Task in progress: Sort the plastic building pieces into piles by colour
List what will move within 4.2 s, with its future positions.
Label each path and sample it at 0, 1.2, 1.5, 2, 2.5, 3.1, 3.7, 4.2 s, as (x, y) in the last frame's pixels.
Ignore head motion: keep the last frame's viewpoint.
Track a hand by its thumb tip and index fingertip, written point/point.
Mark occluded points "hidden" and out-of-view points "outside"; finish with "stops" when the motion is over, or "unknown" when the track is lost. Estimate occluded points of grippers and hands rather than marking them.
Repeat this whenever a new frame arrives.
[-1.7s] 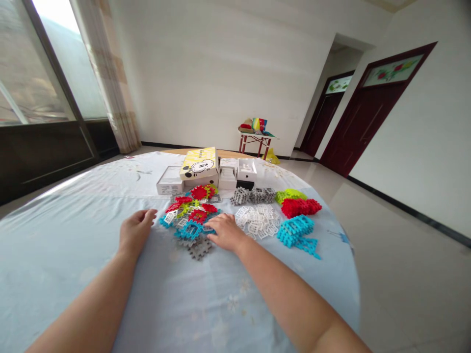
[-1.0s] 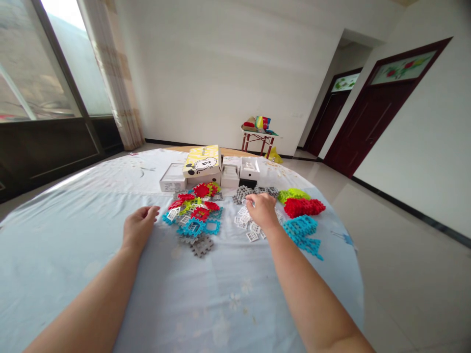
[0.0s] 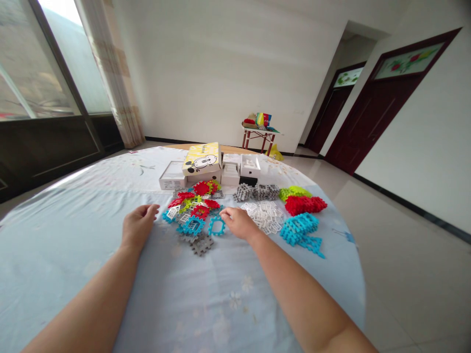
blue square frame piece: (216, 227) (300, 208) (307, 215) (305, 219) (309, 220) stops
blue triangular piece: (216, 211) (216, 211) (216, 211) (216, 211) (216, 211) (214, 215) (226, 221) (267, 227)
right hand: (223, 215)/(220, 217) (296, 212)/(299, 200) (304, 218)/(306, 209) (301, 212)/(302, 207) (240, 217)/(239, 210) (220, 217)/(219, 215) (225, 225)/(227, 218) (271, 237)/(263, 218)

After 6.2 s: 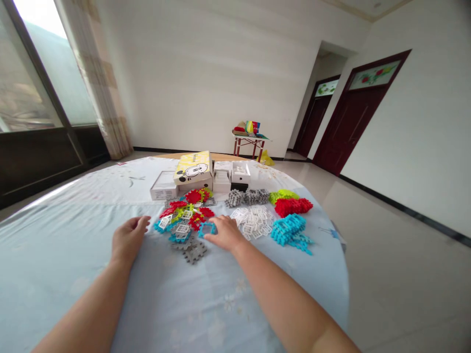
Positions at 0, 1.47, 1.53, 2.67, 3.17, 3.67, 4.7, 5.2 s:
blue square frame piece: (208, 230) (295, 216) stops
lime green gear piece: hidden hidden hidden hidden hidden (182, 211) (284, 194) hidden
left hand: (148, 219)/(149, 221) (150, 223)/(149, 220) (150, 222)/(149, 220) (157, 221)/(155, 222) (192, 220)/(188, 220) (187, 214)/(181, 216) (291, 197)/(280, 192) (281, 176)/(272, 177)
right hand: (204, 238)/(208, 222) (301, 211)/(299, 212) (301, 211)/(298, 212) (238, 222)/(234, 218) (230, 238)/(226, 238) (231, 240)/(226, 239) unknown

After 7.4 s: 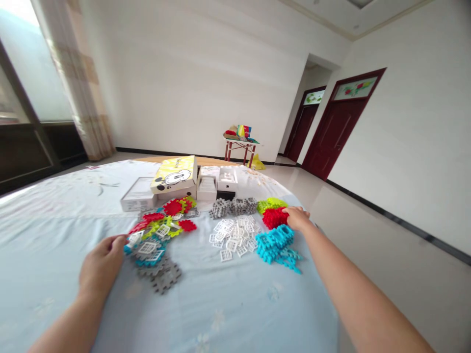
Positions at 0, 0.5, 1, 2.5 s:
left hand: (121, 239)/(126, 241) (141, 237)/(142, 230) (143, 238)/(143, 229) (167, 213)/(171, 211)
right hand: (291, 217)/(281, 211) (221, 223)/(214, 217) (174, 205)/(187, 203) (197, 241)/(195, 236)

